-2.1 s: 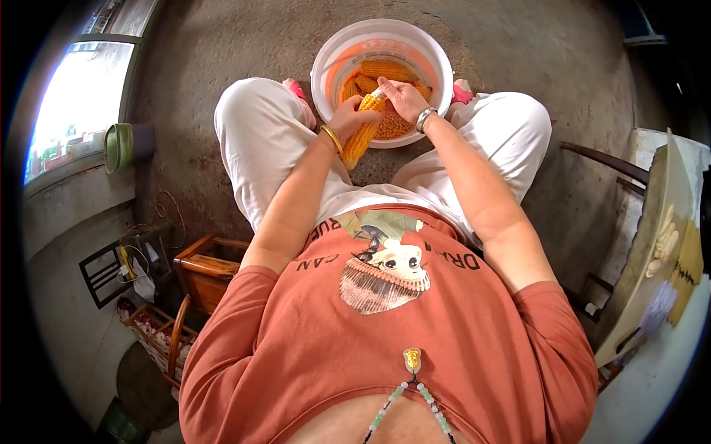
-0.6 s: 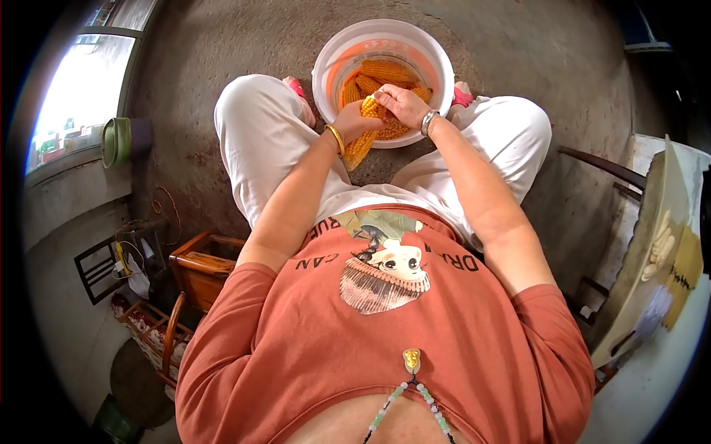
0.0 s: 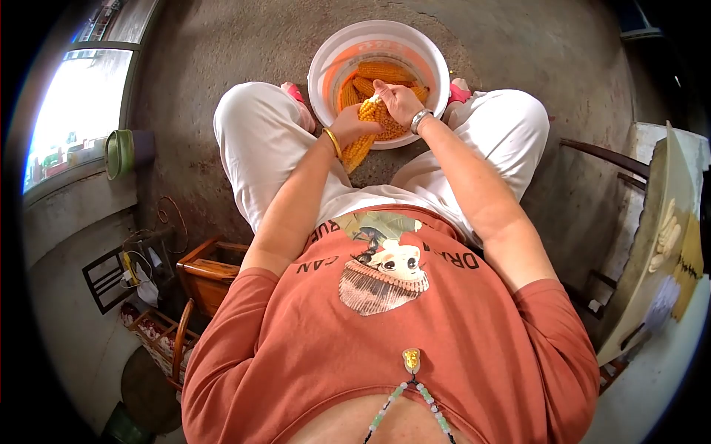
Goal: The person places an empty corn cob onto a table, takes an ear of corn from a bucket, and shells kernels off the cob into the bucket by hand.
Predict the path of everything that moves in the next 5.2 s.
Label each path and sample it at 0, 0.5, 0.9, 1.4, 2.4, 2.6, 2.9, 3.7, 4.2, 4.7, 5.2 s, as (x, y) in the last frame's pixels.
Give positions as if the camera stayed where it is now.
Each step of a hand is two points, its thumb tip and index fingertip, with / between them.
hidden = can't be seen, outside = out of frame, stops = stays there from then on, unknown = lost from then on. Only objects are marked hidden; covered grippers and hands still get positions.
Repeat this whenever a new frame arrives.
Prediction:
left hand: (382, 129)/(382, 120) (379, 120)/(374, 111) (379, 126)/(365, 110) stops
right hand: (376, 83)/(376, 93) (372, 93)/(370, 97) (373, 93)/(374, 101) (376, 100)/(379, 108) (379, 102)/(384, 111) (379, 98)/(380, 108) (384, 101)/(383, 111) (379, 98)/(374, 104) (376, 90)/(375, 103) (377, 99)/(375, 104) (380, 98)/(378, 108)

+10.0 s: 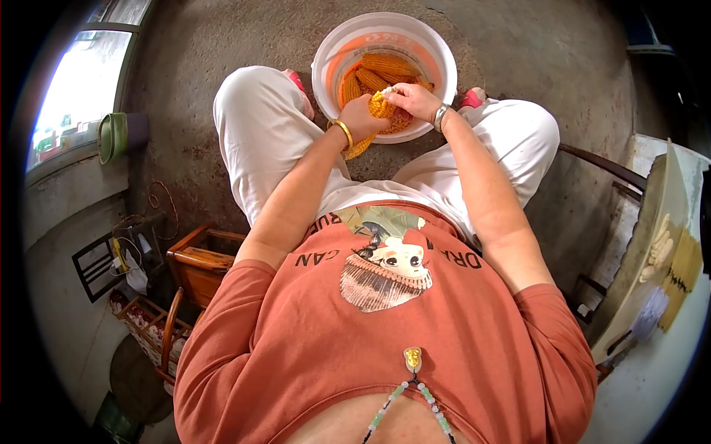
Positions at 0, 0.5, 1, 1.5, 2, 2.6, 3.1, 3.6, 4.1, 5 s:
ear of yellow corn: (369, 120) (369, 121) (370, 121) (368, 122) (370, 120) (370, 120) (371, 121) (367, 114) (364, 115) (361, 108)
right hand: (385, 94)/(386, 102) (386, 97)/(386, 104) (383, 93)/(387, 97) (382, 97)/(385, 99) (384, 89)/(382, 96) (381, 93)/(389, 100) (380, 88)/(388, 99) (382, 88)/(383, 89) stops

